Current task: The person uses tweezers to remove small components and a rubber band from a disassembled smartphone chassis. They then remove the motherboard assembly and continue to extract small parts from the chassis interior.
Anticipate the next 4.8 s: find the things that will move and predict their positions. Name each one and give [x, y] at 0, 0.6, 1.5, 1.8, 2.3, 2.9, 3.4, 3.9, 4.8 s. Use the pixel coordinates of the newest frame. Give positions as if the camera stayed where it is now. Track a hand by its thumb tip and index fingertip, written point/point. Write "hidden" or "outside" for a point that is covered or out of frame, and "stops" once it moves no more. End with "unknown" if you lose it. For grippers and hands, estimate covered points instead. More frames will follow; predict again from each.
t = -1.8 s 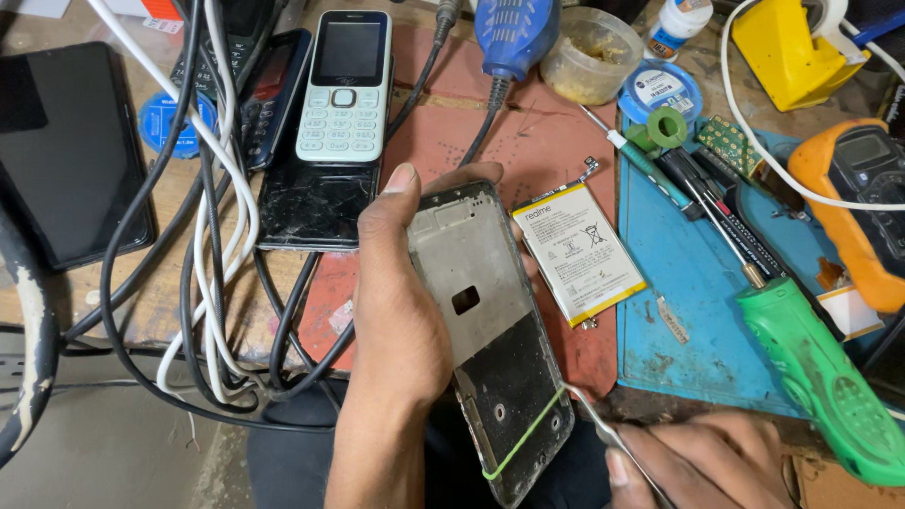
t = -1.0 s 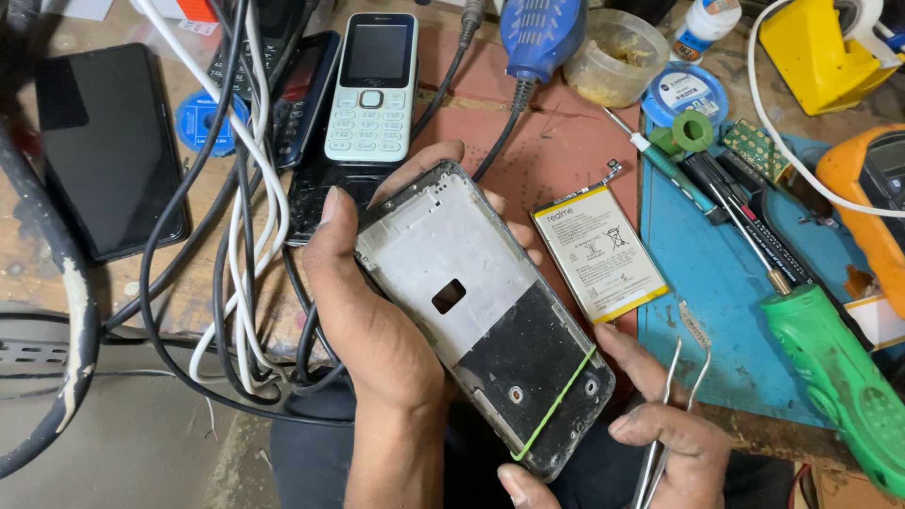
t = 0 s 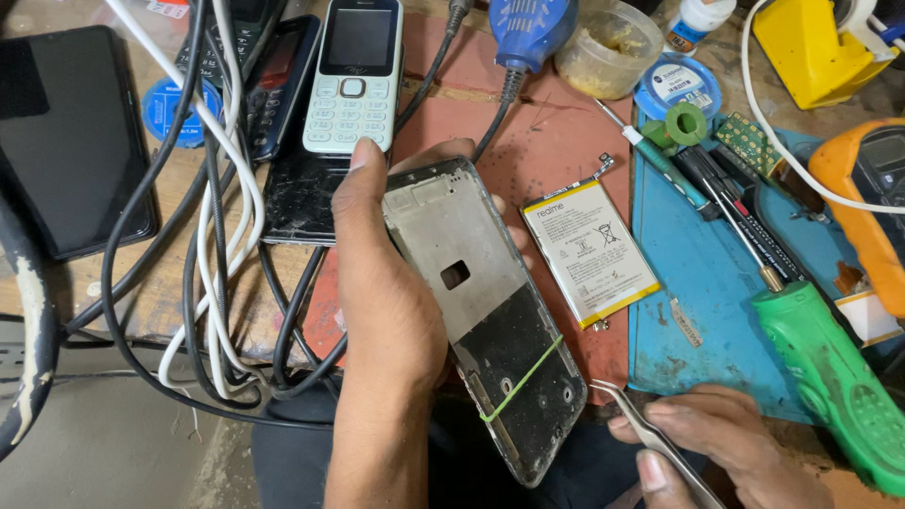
smartphone chassis with green rubber band: [484, 318] [483, 318] [494, 317] [495, 317] [491, 314] [482, 312] [483, 311] [485, 313] [473, 301]
curved metal tweezers: [667, 452] [663, 460] [657, 452] [648, 438] [666, 462] [667, 458] [679, 463] [674, 456] [637, 428]
left hand: [357, 157]/[472, 157] [354, 152]/[465, 154] [379, 143]/[480, 150] [383, 152]/[478, 158] [378, 150]/[487, 154] [361, 142]/[478, 143] [363, 149]/[479, 147] [365, 147]/[482, 152] [322, 165]/[448, 138]
right hand: [661, 447]/[672, 399] [648, 476]/[651, 422] [634, 441]/[640, 412] [640, 442]/[645, 411] [642, 450]/[652, 423] [648, 446]/[663, 417] [644, 440]/[648, 404] [605, 415]/[610, 370] [504, 427]/[613, 377]

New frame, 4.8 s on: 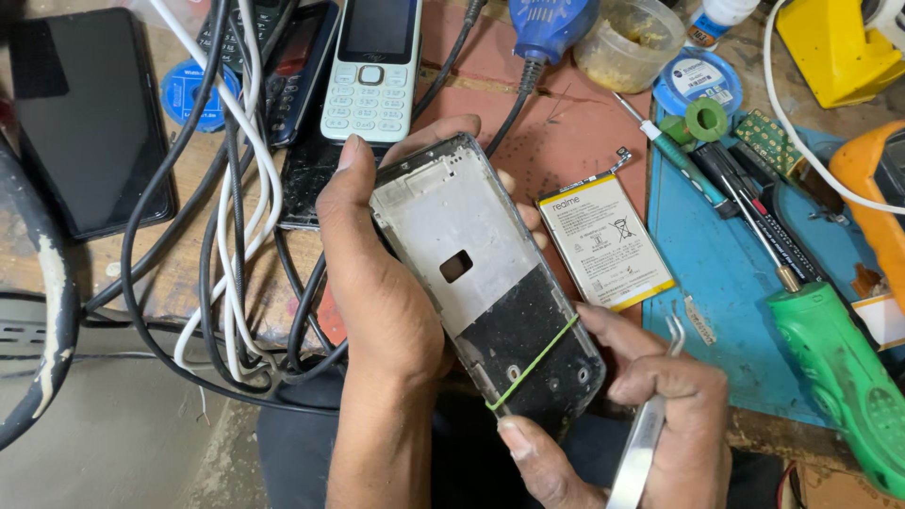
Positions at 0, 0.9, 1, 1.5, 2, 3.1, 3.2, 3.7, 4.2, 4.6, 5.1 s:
smartphone chassis with green rubber band: [486, 293] [497, 302] stops
curved metal tweezers: [648, 424] [762, 380] [743, 401] [667, 400] [674, 393] [683, 361] [679, 361] [666, 366] [677, 375] [671, 368] [664, 405]
left hand: [340, 152]/[466, 128] [360, 150]/[477, 135] [362, 149]/[479, 140] [367, 144]/[481, 138] [374, 146]/[485, 139] [380, 142]/[493, 134] [382, 144]/[490, 136] [378, 145]/[493, 132] stops
right hand: [513, 419]/[624, 372] [781, 386]/[729, 307] [731, 366]/[709, 301] [603, 364]/[619, 314] [593, 347]/[605, 303] [599, 310]/[611, 269] [595, 313]/[609, 272] [575, 302]/[581, 260] [590, 310]/[585, 278] [586, 302]/[580, 271] [599, 338]/[597, 295]

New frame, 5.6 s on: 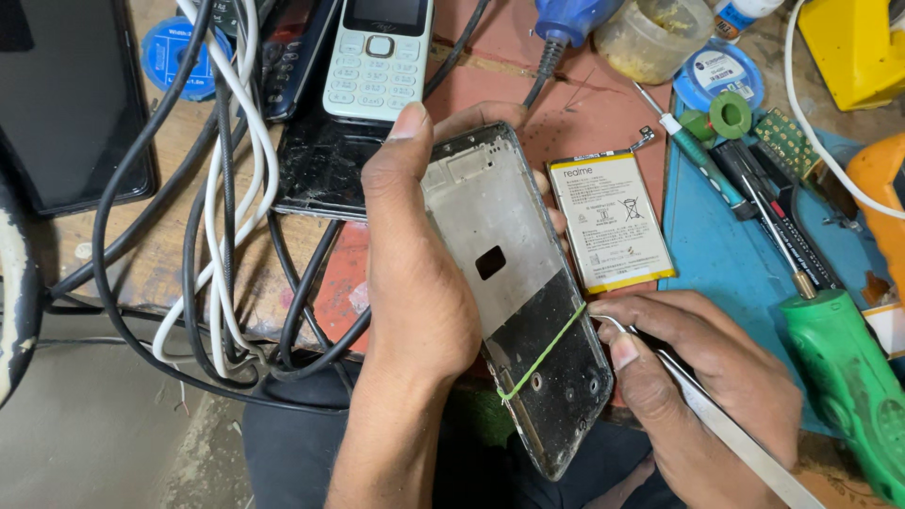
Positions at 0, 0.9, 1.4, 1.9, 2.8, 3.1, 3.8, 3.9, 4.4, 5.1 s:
curved metal tweezers: [703, 404] [676, 430] [715, 441] [694, 432] [671, 455] [678, 456] [695, 452] [698, 453] [719, 449] [697, 441]
right hand: [622, 344]/[612, 306] [607, 362]/[617, 316] [635, 372]/[633, 342] [623, 365]/[626, 329] [615, 390]/[630, 352] [624, 398]/[634, 360] [634, 385]/[639, 350] [633, 392]/[637, 360] [655, 417]/[657, 369] [653, 395]/[668, 358]

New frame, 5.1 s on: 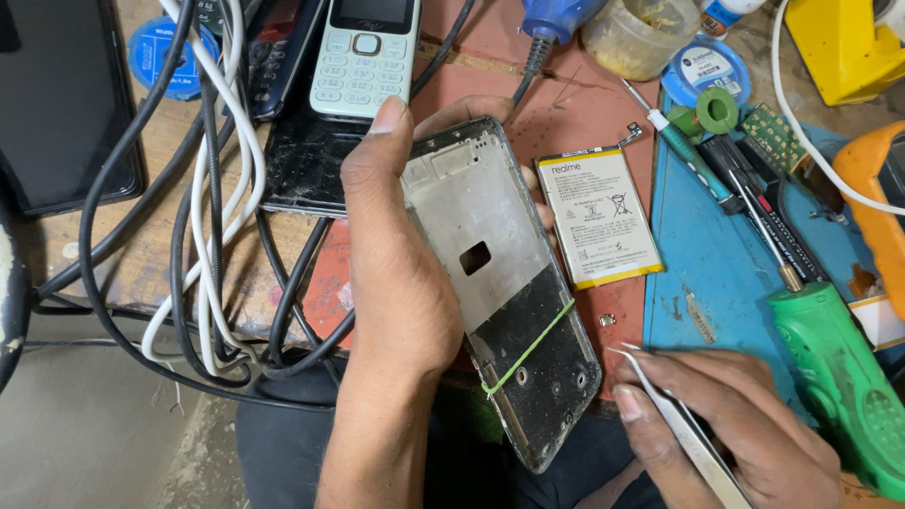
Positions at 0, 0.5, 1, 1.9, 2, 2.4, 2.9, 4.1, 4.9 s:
curved metal tweezers: [687, 434] [693, 447] [685, 451] [689, 427] [685, 423] [669, 439] [671, 454] [688, 443] [689, 464]
left hand: [379, 113]/[504, 110] [379, 112]/[503, 110] [378, 108]/[507, 112] [395, 105]/[518, 124] [396, 111]/[512, 121] [396, 109]/[513, 119] [398, 109]/[509, 115] [394, 112]/[506, 113] [347, 111]/[495, 99]
right hand: [645, 389]/[658, 353] [636, 406]/[637, 370] [625, 406]/[628, 364] [616, 361]/[617, 329] [613, 359]/[613, 324] [603, 367]/[614, 323] [607, 384]/[614, 344] [610, 362]/[611, 322] [623, 397]/[630, 356]

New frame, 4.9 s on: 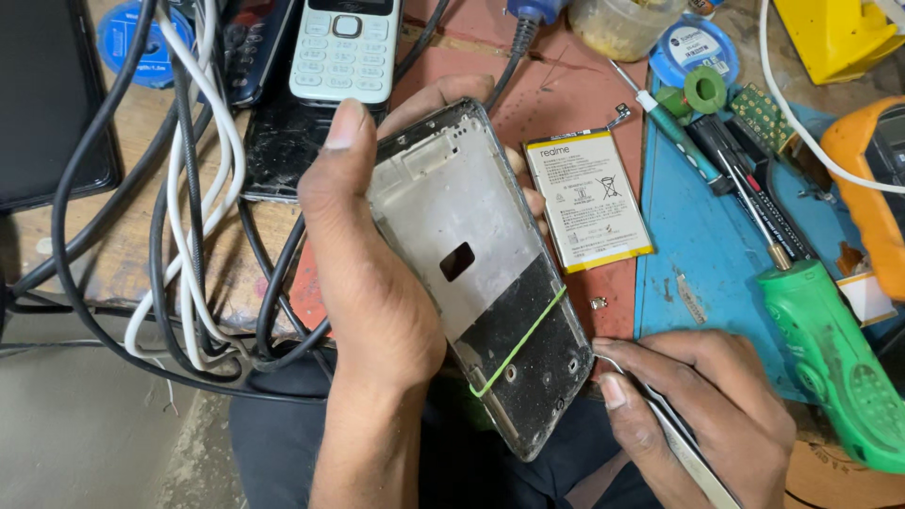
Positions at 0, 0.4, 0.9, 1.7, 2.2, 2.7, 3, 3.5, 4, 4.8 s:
smartphone chassis with green rubber band: [482, 283] [442, 272] [327, 275] [372, 335] [618, 483] [612, 451] [604, 444] [621, 436] stops
curved metal tweezers: [682, 444] [731, 405] [727, 409] [715, 425] [883, 383] [887, 362] [720, 392] [646, 434] [645, 436] [664, 444]
left hand: [326, 93]/[480, 81] [213, 174]/[395, 91] [52, 397]/[147, 206] outside/[91, 201] [341, 305]/[476, 229] [503, 321]/[586, 268] [494, 320]/[564, 286] [492, 340]/[571, 311] [495, 347]/[571, 318] [492, 347]/[573, 321]
right hand: [616, 381]/[622, 340] [784, 390]/[726, 336] [639, 344]/[667, 325] [645, 350]/[673, 347] [738, 326]/[812, 328] [720, 328]/[784, 328] [689, 375]/[737, 331] [653, 461]/[633, 401] [661, 447]/[625, 389] [639, 447]/[628, 387]

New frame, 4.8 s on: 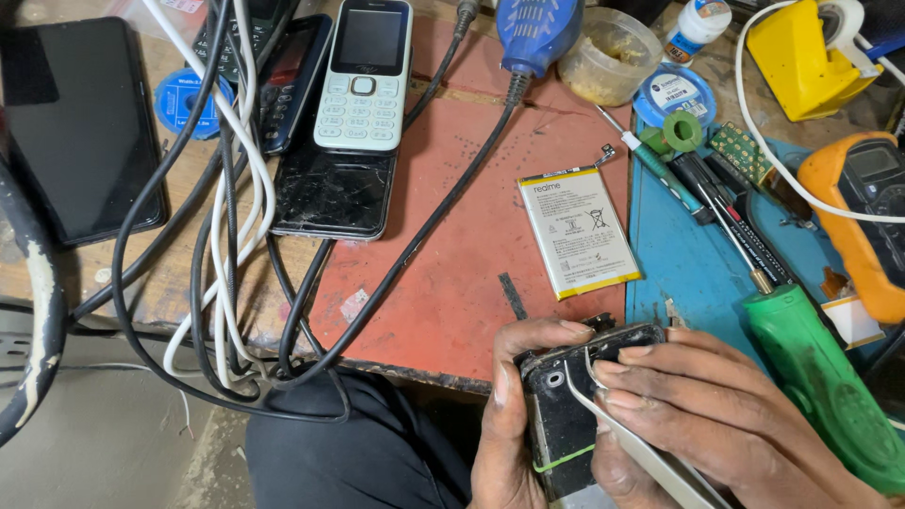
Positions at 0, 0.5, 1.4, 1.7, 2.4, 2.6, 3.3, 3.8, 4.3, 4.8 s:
smartphone chassis with green rubber band: [615, 455] [616, 457] [589, 249] [646, 223] [644, 218] [642, 231] [660, 309] [670, 317] [654, 331] [650, 277]
curved metal tweezers: [658, 461] [669, 458] [743, 439] [788, 421] [834, 389] [853, 393] outside outside [875, 307] [872, 332]
left hand: [493, 368]/[569, 343] [492, 366]/[565, 336] [426, 148]/[510, 151] [407, 174]/[483, 130] [473, 179]/[499, 144] [496, 196]/[527, 170] [585, 273]/[592, 219] [611, 308]/[619, 255] [589, 297]/[600, 266] [710, 338]/[633, 187]
right hand: [636, 465]/[620, 405] [682, 465]/[663, 408] [655, 366]/[730, 384] [719, 323]/[791, 359] [742, 306]/[809, 324] [776, 304]/[835, 328] [716, 209]/[838, 202] [751, 227]/[857, 233] [719, 233]/[813, 222] [736, 241]/[837, 239]

